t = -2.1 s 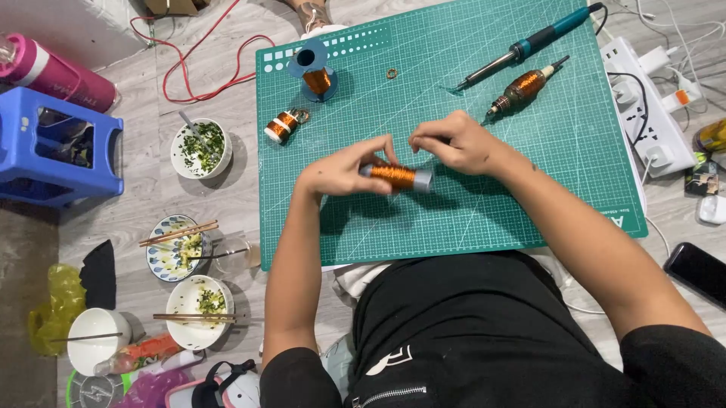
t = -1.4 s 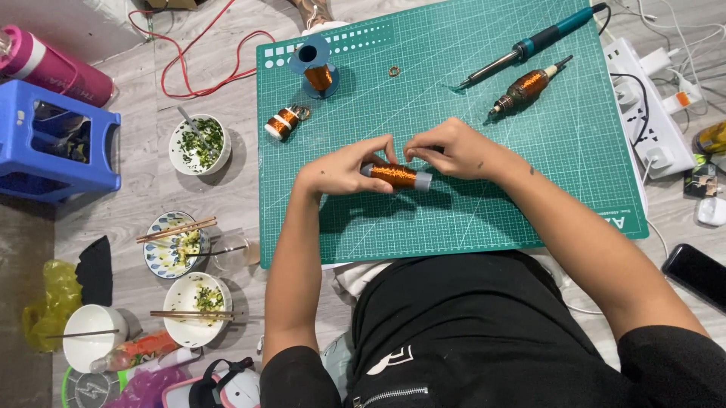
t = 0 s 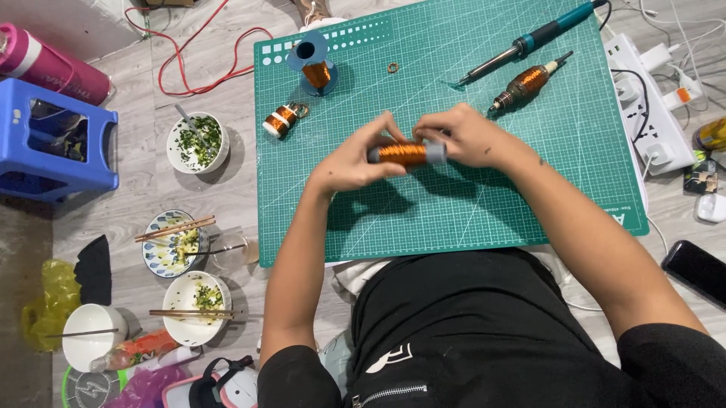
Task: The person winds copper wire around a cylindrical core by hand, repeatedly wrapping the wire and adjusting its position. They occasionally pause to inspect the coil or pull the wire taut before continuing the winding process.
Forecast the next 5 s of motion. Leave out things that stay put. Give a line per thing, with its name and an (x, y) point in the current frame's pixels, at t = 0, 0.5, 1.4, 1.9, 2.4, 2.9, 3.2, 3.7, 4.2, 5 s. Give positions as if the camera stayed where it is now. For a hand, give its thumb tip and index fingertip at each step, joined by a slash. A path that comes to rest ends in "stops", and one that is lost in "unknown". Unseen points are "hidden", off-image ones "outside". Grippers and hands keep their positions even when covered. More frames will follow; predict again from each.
grey tube wound with copper wire: (405, 154) (409, 168) (400, 136) (412, 162) (391, 123) (407, 157) (388, 116) (408, 150) (410, 139) (398, 117)
left hand: (410, 168)/(407, 140) (406, 184)/(405, 155) (406, 155)/(401, 124) (409, 173)/(410, 148) (392, 138)/(381, 114) (407, 172)/(406, 144) (391, 131)/(380, 103) (404, 163)/(407, 134) (415, 156)/(417, 122) (393, 116)/(414, 89)
right hand: (422, 127)/(416, 139) (424, 128)/(416, 141) (425, 131)/(423, 145) (425, 122)/(420, 136) (419, 147)/(403, 150) (421, 127)/(422, 140) (417, 142)/(407, 149) (421, 124)/(412, 129) (423, 110)/(415, 118) (430, 99)/(420, 105)

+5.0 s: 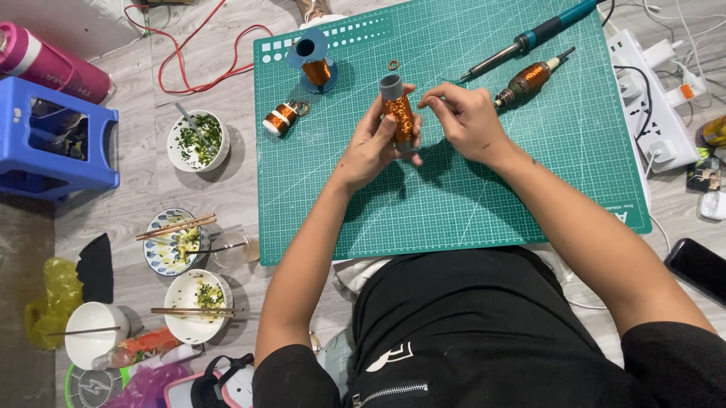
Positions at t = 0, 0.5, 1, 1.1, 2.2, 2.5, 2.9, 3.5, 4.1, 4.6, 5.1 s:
grey tube wound with copper wire: (398, 114) (406, 135) (415, 177) (416, 168) (404, 143) (415, 175) (400, 119) (409, 164) (399, 111) (379, 96) (405, 161)
left hand: (393, 113)/(415, 86) (395, 135)/(408, 126) (414, 174)/(418, 176) (416, 170)/(414, 176) (400, 140)/(403, 127) (412, 171)/(417, 160) (397, 124)/(399, 114) (405, 155)/(409, 140) (400, 117)/(395, 105) (376, 94)/(390, 98) (405, 160)/(405, 149)
right hand: (431, 97)/(420, 103) (421, 114)/(418, 114) (420, 128)/(420, 126) (420, 125)/(420, 125) (426, 131)/(415, 131) (420, 127)/(418, 127) (419, 128)/(418, 125) (416, 135)/(409, 133) (420, 125)/(418, 122) (421, 118)/(410, 118) (418, 126)/(407, 137)

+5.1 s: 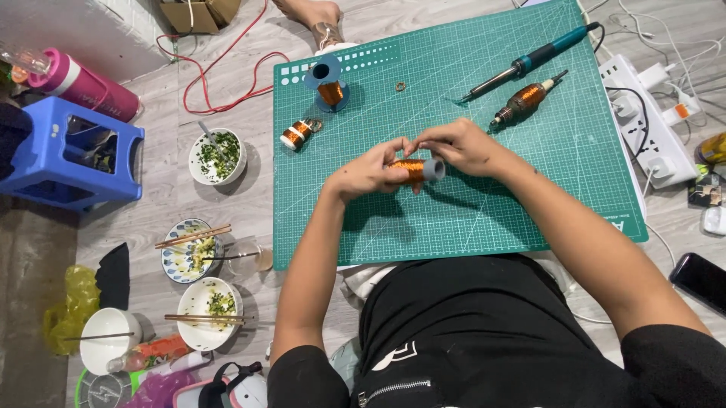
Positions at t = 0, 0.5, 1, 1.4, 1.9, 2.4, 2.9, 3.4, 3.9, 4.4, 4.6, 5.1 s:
grey tube wound with copper wire: (412, 171) (407, 147) (402, 129) (418, 178) (409, 136) (416, 154) (415, 159) (408, 132) (425, 184) (401, 127) (409, 138) (423, 170)
left hand: (413, 170)/(413, 161) (416, 158)/(408, 148) (411, 135)/(399, 130) (423, 184)/(414, 180) (419, 147)/(405, 134) (424, 161)/(417, 166) (426, 169)/(418, 172) (409, 132)/(396, 156) (429, 188)/(410, 202) (405, 129)/(402, 148) (410, 138)/(402, 165) (432, 177)/(421, 186)
right hand: (424, 141)/(414, 151) (428, 144)/(434, 154) (426, 147)/(420, 156) (429, 145)/(430, 153) (431, 145)/(420, 148) (435, 148)/(426, 144) (426, 154)/(435, 161) (427, 154)/(427, 156) (429, 150)/(431, 155) (425, 156)/(424, 156) (429, 154)/(431, 157) (428, 145)/(436, 151)

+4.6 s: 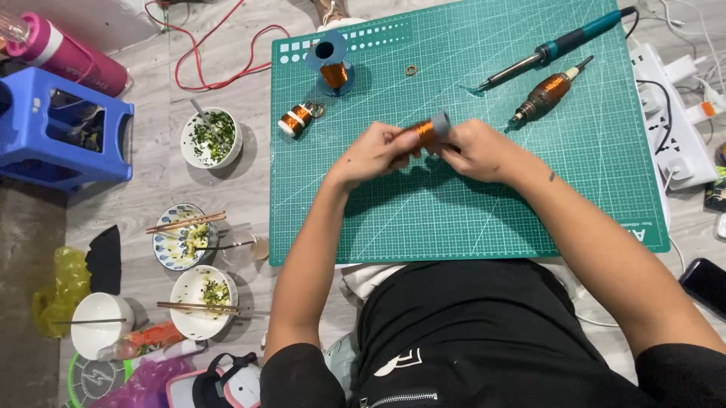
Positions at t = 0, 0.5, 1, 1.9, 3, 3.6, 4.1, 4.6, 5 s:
grey tube wound with copper wire: (419, 133) (432, 166) (420, 118) (414, 116) (422, 124) (439, 184) (421, 123) (440, 176) (424, 143)
left hand: (421, 133)/(409, 161) (442, 174)/(429, 183) (425, 119)/(414, 147) (427, 127)/(416, 134) (434, 139)/(424, 146) (440, 190)/(421, 201) (432, 130)/(420, 145) (443, 183)/(429, 191) (437, 154)/(423, 154)
right hand: (439, 149)/(441, 152) (438, 139)/(447, 146) (440, 142)/(429, 145) (437, 133)/(428, 123) (442, 139)/(441, 139) (438, 145)/(437, 147) (444, 143)/(441, 141) (441, 148)/(441, 147) (443, 149)/(441, 145)

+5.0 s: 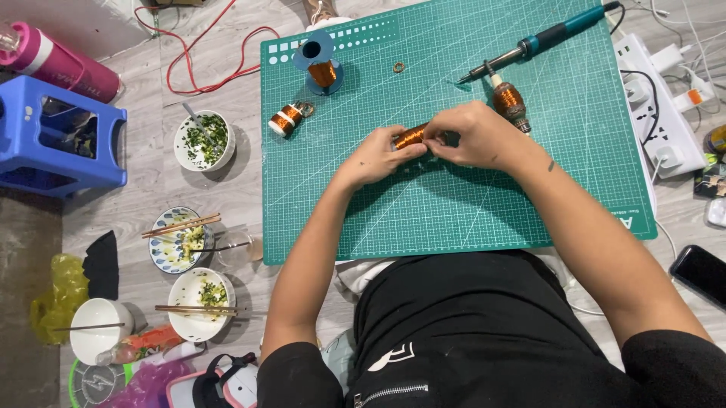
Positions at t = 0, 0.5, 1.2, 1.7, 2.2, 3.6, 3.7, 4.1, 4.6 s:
grey tube wound with copper wire: (413, 137) (404, 117) (375, 100) (354, 96) (263, 83) (416, 181) (404, 157) (413, 164) (395, 121)
motor armature with copper windings: (508, 101) (508, 101) (498, 119) (494, 104) (510, 91) (524, 90) stops
left hand: (425, 148)/(412, 149) (417, 120)/(404, 141) (383, 100)/(386, 116) (370, 96)/(369, 109) (285, 81)/(289, 80) (421, 193)/(405, 193) (417, 171)/(401, 162) (412, 177)/(400, 183) (400, 133)/(387, 128)
right hand: (431, 143)/(429, 139) (435, 144)/(419, 143) (513, 137)/(499, 101) (510, 113)/(507, 96) (528, 101)/(520, 78) (419, 154)/(428, 161) (418, 167)/(428, 167) (442, 161)/(414, 162) (421, 129)/(414, 131)

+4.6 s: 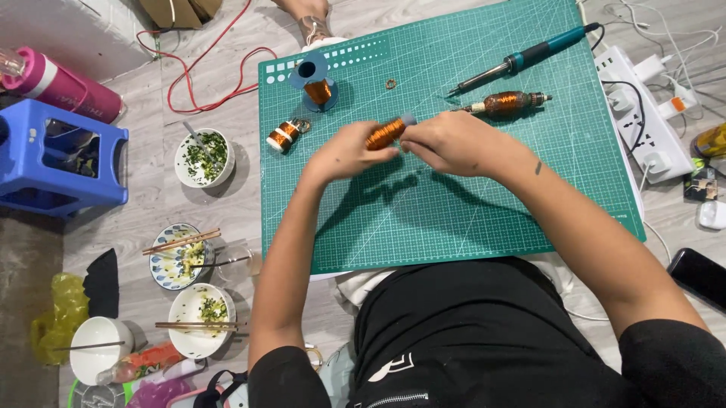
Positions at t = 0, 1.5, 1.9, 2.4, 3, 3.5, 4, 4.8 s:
grey tube wound with copper wire: (388, 134) (370, 105) (352, 103) (346, 103) (366, 105) (367, 107) stops
left hand: (393, 145)/(381, 140) (380, 103)/(384, 120) (350, 94)/(369, 102) (340, 95)/(360, 98) (366, 99)/(384, 104) (368, 99)/(384, 105) (371, 99)/(383, 105) (375, 97)/(386, 106)
right hand: (412, 141)/(406, 143) (414, 142)/(402, 92) (422, 122)/(418, 73) (422, 134)/(405, 130) (418, 121)/(408, 95) (427, 117)/(419, 113) (436, 106)/(429, 113) (414, 130)/(404, 121)

